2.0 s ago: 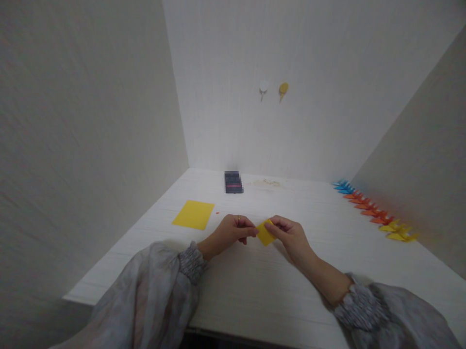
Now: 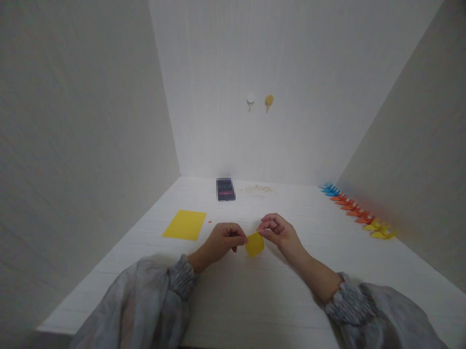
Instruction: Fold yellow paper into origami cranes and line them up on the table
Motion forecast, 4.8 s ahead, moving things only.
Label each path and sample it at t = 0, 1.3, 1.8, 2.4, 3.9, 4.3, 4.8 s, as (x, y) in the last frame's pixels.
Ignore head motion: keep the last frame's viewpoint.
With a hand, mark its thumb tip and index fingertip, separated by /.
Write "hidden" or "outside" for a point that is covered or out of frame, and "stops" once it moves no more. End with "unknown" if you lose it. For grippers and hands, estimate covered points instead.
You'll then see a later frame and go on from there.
folded yellow paper: (254, 244) (252, 253) (249, 251) (247, 246) (252, 237) (251, 237) (254, 250)
left hand: (248, 240)/(245, 242) (249, 239)/(246, 240) (248, 235)/(245, 238) (245, 230)/(241, 233) (247, 233)/(246, 237) (246, 235)/(246, 238) (251, 245)/(248, 246)
right hand: (261, 231)/(263, 222) (252, 237)/(250, 247) (250, 238)/(248, 246) (252, 236)/(254, 245) (258, 228)/(258, 235) (258, 230)/(257, 235) (252, 236)/(252, 239)

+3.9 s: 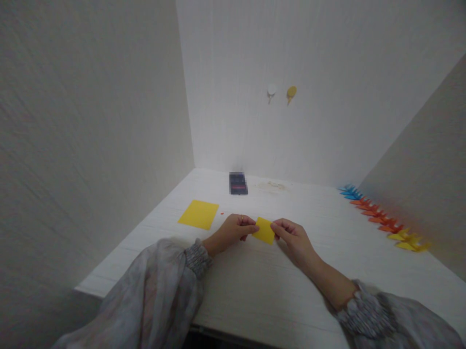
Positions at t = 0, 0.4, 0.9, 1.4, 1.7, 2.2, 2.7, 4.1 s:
folded yellow paper: (264, 231) (264, 231) (265, 244) (265, 241) (267, 242) (269, 242) (267, 235) (262, 235)
left hand: (259, 227)/(258, 231) (259, 229)/(258, 231) (262, 239)/(260, 240) (261, 229)/(262, 234) (262, 229)/(264, 231) (263, 228)/(263, 230) (260, 222)/(257, 230) (255, 227)/(257, 226)

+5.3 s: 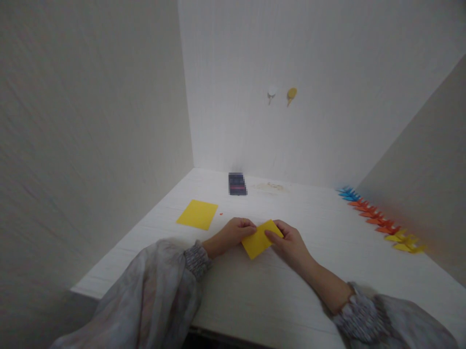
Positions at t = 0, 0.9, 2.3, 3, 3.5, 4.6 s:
right hand: (266, 231)/(265, 230) (272, 226)/(268, 228) (267, 240)/(259, 235) (268, 241)/(258, 235) (265, 234)/(260, 228) (265, 231)/(262, 231)

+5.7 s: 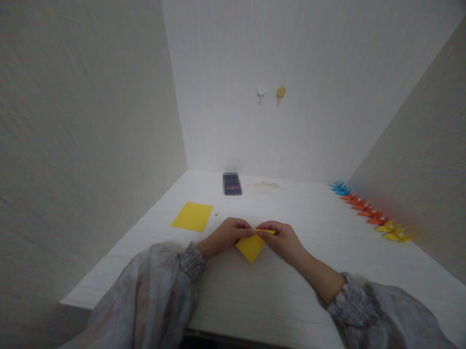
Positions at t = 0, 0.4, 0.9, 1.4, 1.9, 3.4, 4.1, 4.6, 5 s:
right hand: (258, 233)/(256, 232) (257, 234)/(256, 233) (258, 234)/(257, 234) (257, 235)/(256, 234) (257, 235)/(254, 233) (262, 228)/(260, 229) (267, 224)/(264, 227) (266, 222)/(262, 227) (261, 228)/(258, 231)

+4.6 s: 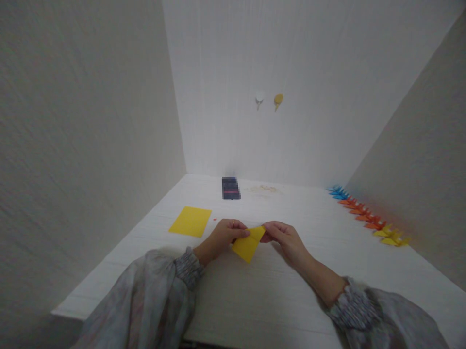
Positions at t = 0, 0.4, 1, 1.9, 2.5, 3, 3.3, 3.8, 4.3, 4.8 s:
folded yellow paper: (248, 243) (249, 246) (248, 249) (248, 245) (248, 246) (248, 253) (247, 249) (247, 249) (251, 247) (255, 243)
right hand: (266, 224)/(261, 230) (260, 231)/(257, 234) (258, 234)/(257, 236) (266, 228)/(262, 228) (264, 226)/(260, 232) (257, 234)/(256, 237) (264, 227)/(263, 231) (257, 231)/(259, 235) (257, 234)/(259, 241) (262, 229)/(264, 239)

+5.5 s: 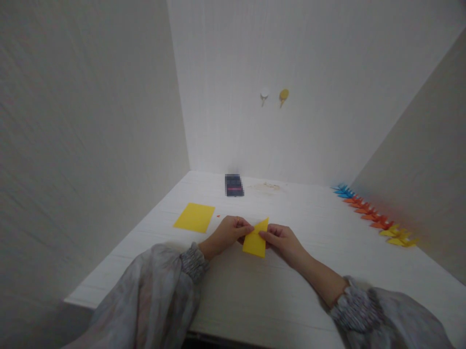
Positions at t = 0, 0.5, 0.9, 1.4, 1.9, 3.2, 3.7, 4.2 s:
folded yellow paper: (256, 239) (256, 244) (255, 247) (256, 255) (255, 261) (257, 250) stops
left hand: (255, 229)/(252, 233) (256, 230)/(257, 232) (256, 231)/(255, 232) (258, 234)/(255, 237) (259, 230)/(254, 233) (260, 239)/(254, 240) (257, 240)/(252, 240) (256, 240)/(252, 239)
right hand: (260, 232)/(262, 239) (259, 235)/(259, 242) (258, 237)/(260, 246) (256, 240)/(254, 246) (253, 246)/(256, 251) (260, 232)/(260, 237) (272, 222)/(272, 228) (265, 226)/(265, 232)

